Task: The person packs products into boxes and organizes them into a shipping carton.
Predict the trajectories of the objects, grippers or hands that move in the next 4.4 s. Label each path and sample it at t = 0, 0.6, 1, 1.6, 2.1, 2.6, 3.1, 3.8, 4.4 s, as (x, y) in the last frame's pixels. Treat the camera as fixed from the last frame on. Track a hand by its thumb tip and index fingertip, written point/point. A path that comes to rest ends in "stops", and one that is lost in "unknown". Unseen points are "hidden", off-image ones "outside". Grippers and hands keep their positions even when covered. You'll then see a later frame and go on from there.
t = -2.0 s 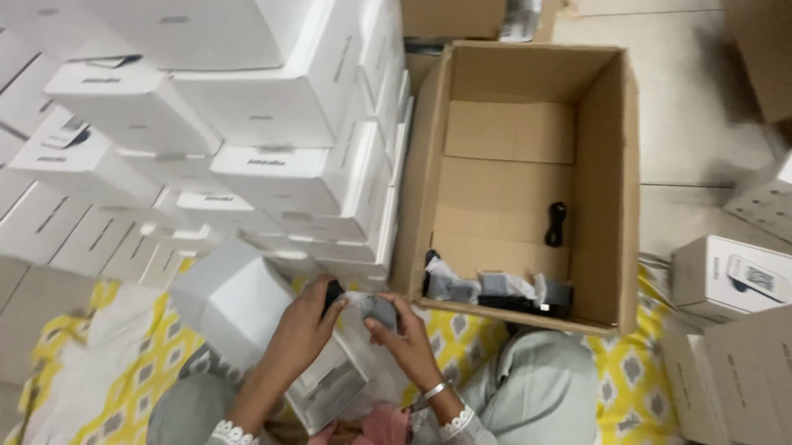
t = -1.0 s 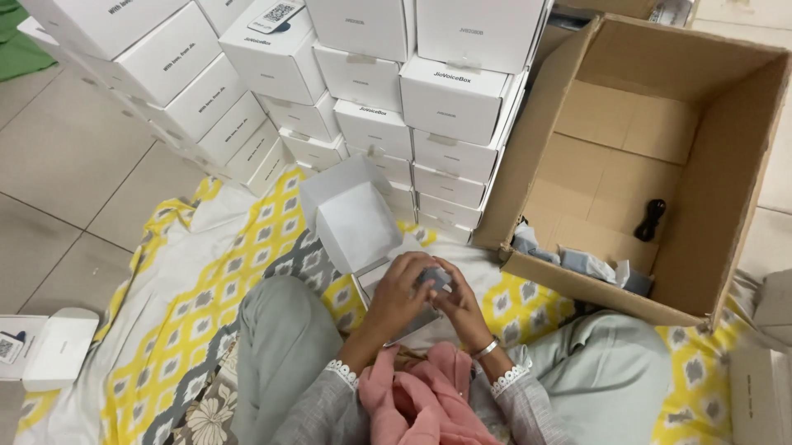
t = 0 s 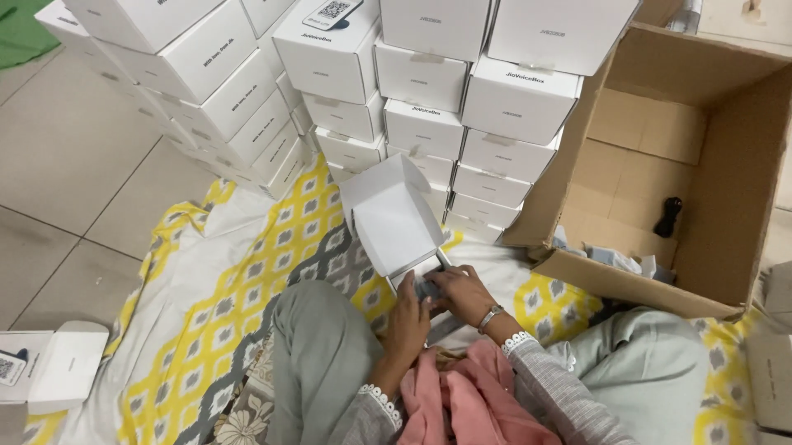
left hand: (429, 297)/(410, 271) (438, 308)/(407, 269) (425, 310)/(415, 289) (423, 310)/(408, 290) (425, 318)/(412, 300) (416, 314)/(410, 294) stops

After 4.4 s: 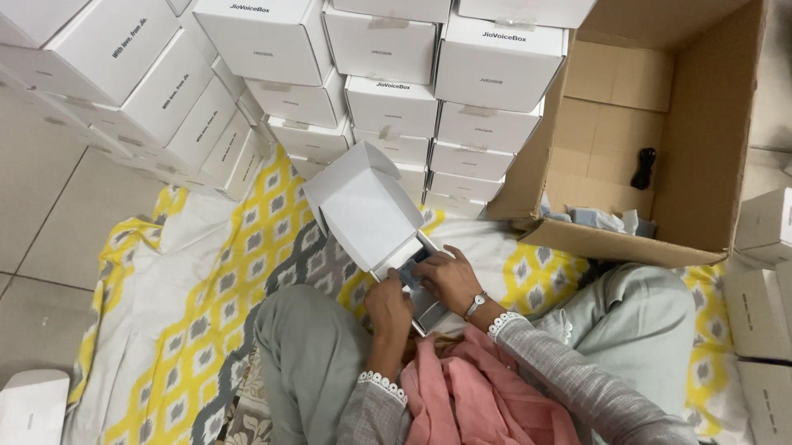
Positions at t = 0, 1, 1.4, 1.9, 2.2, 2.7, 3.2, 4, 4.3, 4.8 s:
white JioVoiceBox product box: (398, 257) (395, 254) (400, 256) (398, 256) (405, 254) (421, 252) (436, 266) (439, 285) stops
left hand: (404, 295)/(396, 282) (402, 274)/(380, 286) (385, 264)/(369, 259) (382, 265)/(376, 254) (383, 266)/(374, 256) (406, 268)/(391, 245) (381, 283)/(383, 248) (382, 267)/(384, 253) (382, 268)/(383, 258) (389, 265)/(394, 252)
right hand: (426, 284)/(418, 274) (403, 273)/(409, 259) (412, 300)/(413, 237) (429, 293)/(420, 258) (430, 296)/(418, 253) (453, 284)/(438, 249) (453, 293)/(450, 265) (486, 288)/(482, 275) (482, 286)/(480, 272) (476, 290)/(480, 270)

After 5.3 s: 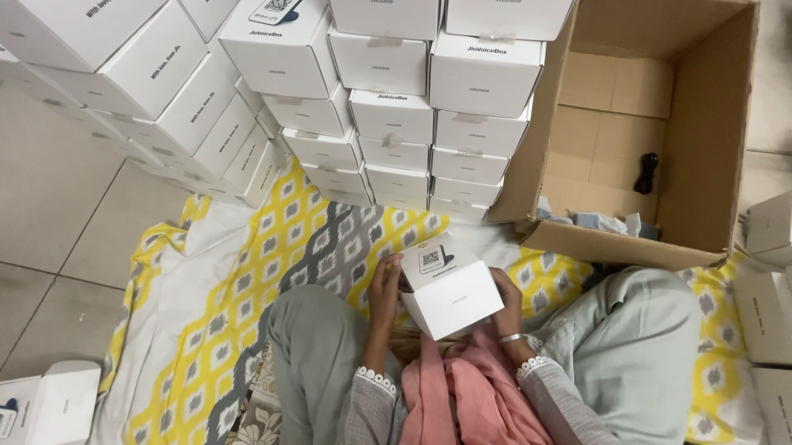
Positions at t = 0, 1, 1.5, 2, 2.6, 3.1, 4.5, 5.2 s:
white JioVoiceBox product box: (448, 287) (449, 274) (454, 261) (453, 249) (445, 242) (441, 236) outside outside
stack of white product boxes: (312, 119) (312, 119) (312, 119) (312, 119) (312, 119) (312, 119) (312, 119) (330, 133)
left hand: (394, 263)/(401, 258) (423, 256)/(408, 242) (415, 219)/(416, 209) (419, 215)/(418, 200) (417, 208)/(421, 194) (423, 217)/(424, 197) outside (305, 159)/(321, 172)
right hand: (482, 288)/(482, 269) (475, 245)/(476, 249) (491, 196)/(472, 199) (488, 185)/(470, 187) (474, 182)/(462, 183) (454, 202)/(451, 198) (295, 21)/outside (382, 175)/(355, 152)

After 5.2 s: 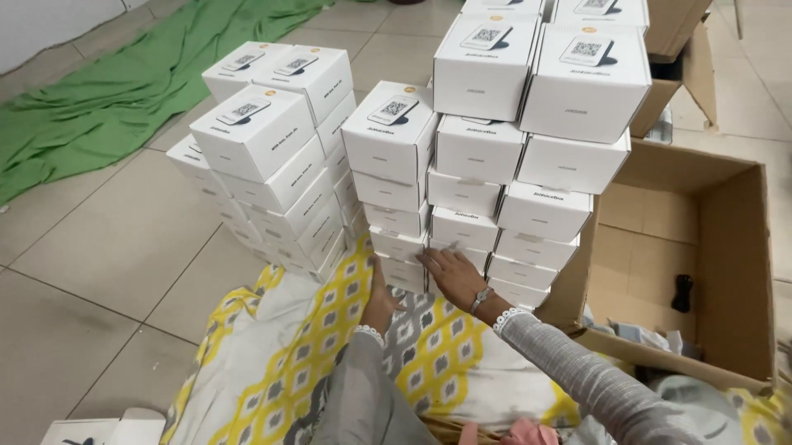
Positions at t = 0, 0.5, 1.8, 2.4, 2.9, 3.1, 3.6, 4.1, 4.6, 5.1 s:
white JioVoiceBox product box: (390, 130) (390, 130) (410, 133) (417, 143) (420, 134) (436, 130) (423, 114) (407, 119) (391, 113) (379, 115)
stack of white product boxes: (396, 235) (400, 245) (414, 233) (419, 249) (421, 234) (426, 230) (436, 213) (417, 220) (395, 190) (395, 190)
left hand: (371, 253)/(378, 263) (379, 264)/(397, 276) (383, 248)/(374, 251) (391, 261)/(382, 265) (393, 250)/(384, 252) (399, 239)/(388, 242) (409, 224)/(401, 227) (393, 221)/(388, 220) (352, 123)/(349, 126) (357, 130)/(346, 139)
right hand: (439, 275)/(419, 254) (442, 311)/(427, 289) (392, 305)/(417, 281) (405, 324)/(411, 305) (407, 303)/(415, 283) (409, 293)/(423, 292) (413, 280)/(425, 279) (394, 279)/(400, 275) (376, 180)/(408, 138) (379, 174)/(406, 130)

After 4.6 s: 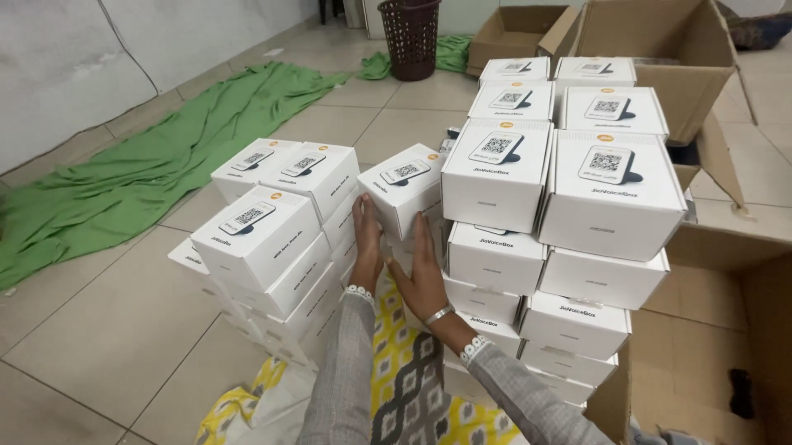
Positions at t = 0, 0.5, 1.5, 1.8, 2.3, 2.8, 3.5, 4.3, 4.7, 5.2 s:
white JioVoiceBox product box: (256, 235) (256, 235) (305, 248) (378, 353) (500, 438) (517, 439) (513, 442) outside outside (459, 440)
left hand: (365, 195)/(362, 196) (370, 201)/(359, 208) (292, 267)/(257, 267) (388, 393)/(357, 378) outside/(496, 443) outside outside/(472, 436) outside outside (367, 405)/(386, 403)
right hand: (391, 260)/(425, 216) (395, 252)/(422, 206) (347, 265)/(330, 272) (430, 363)/(414, 356) outside outside outside outside outside outside

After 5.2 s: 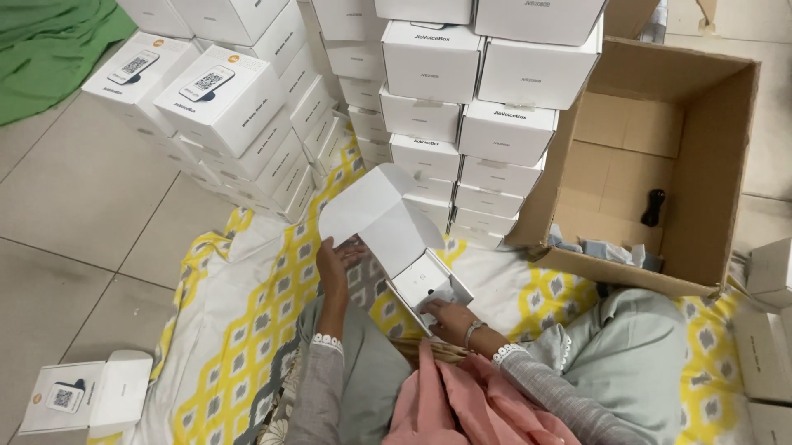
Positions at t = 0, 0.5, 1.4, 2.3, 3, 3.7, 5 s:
plastic-wrapped power adapter: hidden hidden hidden (601, 243) (571, 249) (515, 260) (458, 285)
coiled black cable: hidden hidden hidden hidden (556, 254) (492, 269) hidden
left hand: (328, 238)/(346, 237) (356, 255)/(342, 241) (411, 297)/(414, 270) (585, 234)/(604, 223) (555, 244)/(550, 233) (506, 249)/(500, 246) (456, 272)/(453, 257)
right hand: (433, 328)/(424, 313) (421, 285)/(399, 267) (440, 305)/(435, 303) (610, 236)/(610, 229) (581, 259)/(590, 242) (510, 263)/(502, 254) (472, 289)/(459, 278)

